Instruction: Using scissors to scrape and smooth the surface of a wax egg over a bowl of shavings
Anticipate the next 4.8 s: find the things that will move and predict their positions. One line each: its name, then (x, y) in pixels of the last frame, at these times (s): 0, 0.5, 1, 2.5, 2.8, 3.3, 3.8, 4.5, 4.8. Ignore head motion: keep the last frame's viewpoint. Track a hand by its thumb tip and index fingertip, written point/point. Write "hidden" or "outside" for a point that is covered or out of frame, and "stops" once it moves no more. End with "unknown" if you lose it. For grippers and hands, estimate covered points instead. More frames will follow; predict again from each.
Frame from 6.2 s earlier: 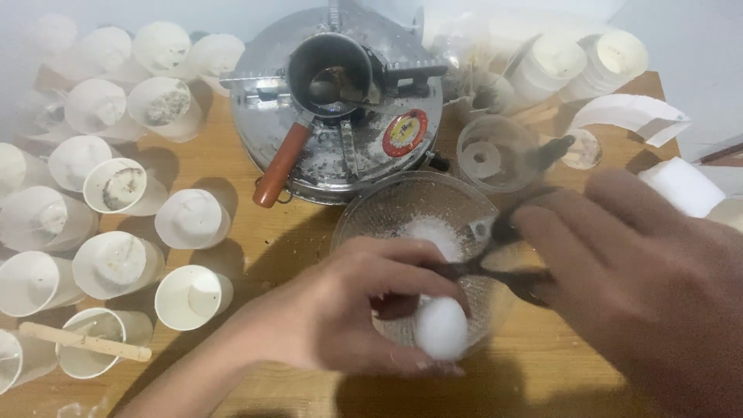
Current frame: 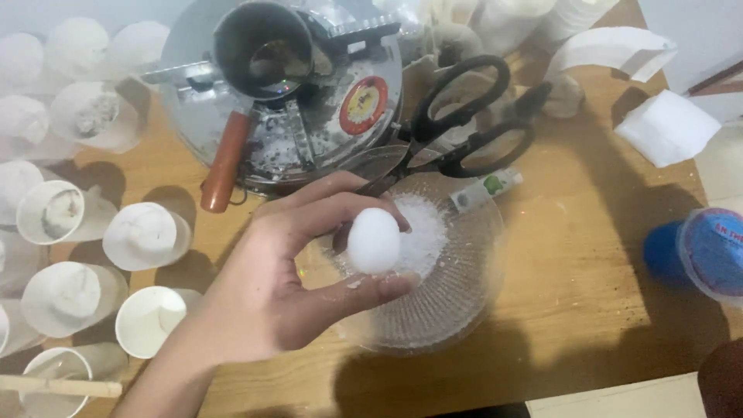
white wax egg: (374, 240) (376, 243) (376, 258) (376, 237) (381, 227) (411, 203) (407, 230) (400, 223) (405, 226)
black-handled scissors: (424, 157) (424, 157) (424, 157) (515, 168) (531, 183) (514, 211) (495, 218) (496, 223) (493, 224)
left hand: (410, 286)/(400, 244) (409, 288)/(400, 243) (410, 304)/(396, 262) (393, 273)/(397, 183) (392, 240)/(388, 192) (429, 234)/(416, 177) (423, 258)/(410, 196) (412, 253)/(403, 186) (416, 257)/(410, 189)

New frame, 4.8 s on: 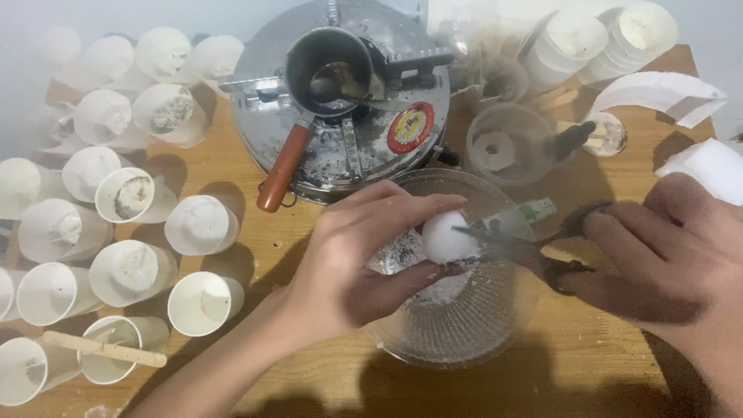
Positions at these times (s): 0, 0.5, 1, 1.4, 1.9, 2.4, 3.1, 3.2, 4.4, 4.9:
black-handled scissors: (525, 247) (529, 251) (532, 249) (543, 254) (542, 255) (547, 260) (539, 253) (542, 252) (536, 249) (533, 243)
left hand: (452, 267)/(455, 204) (455, 274)/(453, 209) (452, 280)/(447, 211) (461, 278)/(455, 218) (458, 279)/(450, 214) (457, 285)/(451, 221) (451, 275)/(447, 207) (452, 276)/(447, 206) (450, 276)/(447, 211) (453, 276)/(453, 207)
right hand: (526, 238)/(605, 263) (519, 241)/(626, 271) (518, 238)/(602, 246) (554, 257)/(666, 263) (572, 254)/(644, 257) (581, 265)/(638, 255) (572, 267)/(626, 247) (576, 263)/(625, 248) (577, 254)/(639, 245) (576, 241)/(645, 243)

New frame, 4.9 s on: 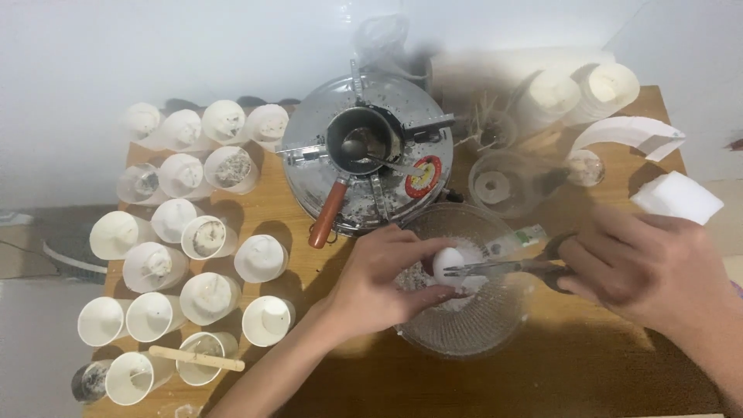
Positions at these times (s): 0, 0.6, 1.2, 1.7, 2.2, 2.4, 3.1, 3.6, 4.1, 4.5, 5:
black-handled scissors: (521, 266) (522, 267) (517, 269) (517, 266) (524, 269) (526, 269) (519, 270) (519, 266) (517, 272) (514, 279) (513, 279)
left hand: (459, 295)/(456, 245) (455, 294)/(455, 243) (461, 289)/(457, 240) (454, 277)/(458, 235) (464, 288)/(468, 235) (464, 290)/(468, 236) (460, 286)/(460, 244) (463, 286)/(456, 245) (460, 285)/(453, 242) (464, 289)/(457, 245) (460, 287)/(463, 245)
right hand: (550, 266)/(602, 266) (546, 262)/(593, 262) (540, 270)/(591, 269) (540, 268)/(587, 272) (534, 262)/(582, 268) (547, 273)/(593, 278) (530, 264)/(571, 278) (550, 263)/(580, 281) (545, 264)/(578, 287) (511, 284)/(566, 285) (497, 287)/(568, 285)

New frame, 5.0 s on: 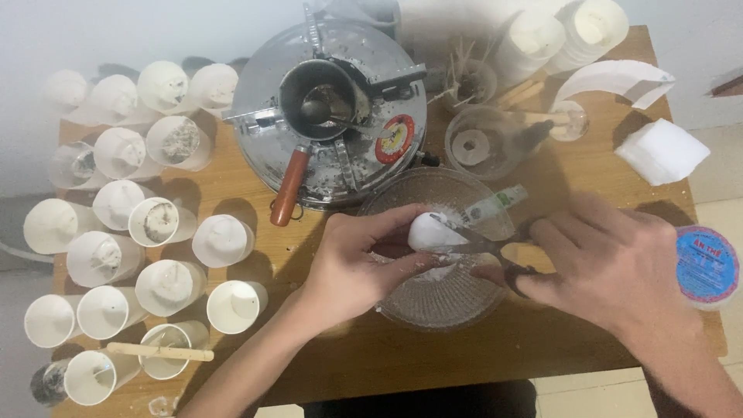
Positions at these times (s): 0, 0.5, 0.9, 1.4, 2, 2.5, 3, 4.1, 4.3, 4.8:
right hand: (476, 257)/(551, 250) (486, 252)/(548, 248) (509, 242)/(553, 254) (493, 253)/(539, 246) (510, 255)/(544, 253) (475, 280)/(551, 260) (492, 276)/(553, 264) (479, 269)/(547, 258) (505, 249)/(556, 264) (486, 260)/(555, 274)

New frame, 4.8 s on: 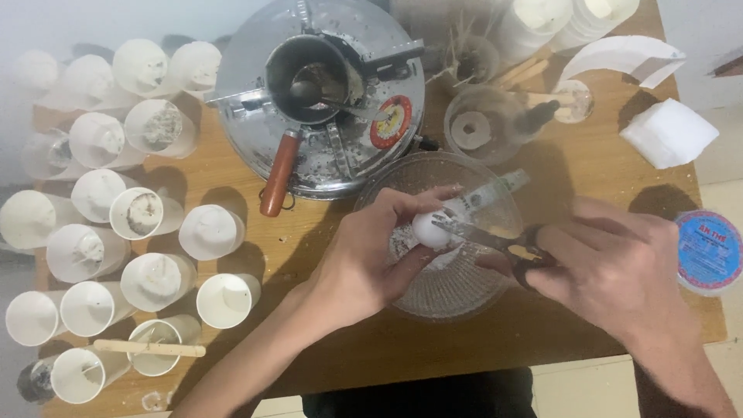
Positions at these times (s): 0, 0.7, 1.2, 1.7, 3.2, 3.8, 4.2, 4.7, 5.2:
left hand: (444, 248)/(432, 211) (446, 251)/(445, 211) (444, 252)/(439, 219) (443, 246)/(439, 216) (449, 257)/(444, 206) (444, 253)/(424, 182) (438, 247)/(433, 203) (441, 248)/(433, 205) (442, 253)/(444, 217)
right hand: (487, 249)/(560, 263) (474, 272)/(561, 270) (490, 273)/(563, 270) (498, 288)/(562, 273) (503, 271)/(572, 267) (505, 265)/(582, 277) (522, 250)/(572, 263) (497, 268)/(572, 265) (490, 279)/(561, 258)

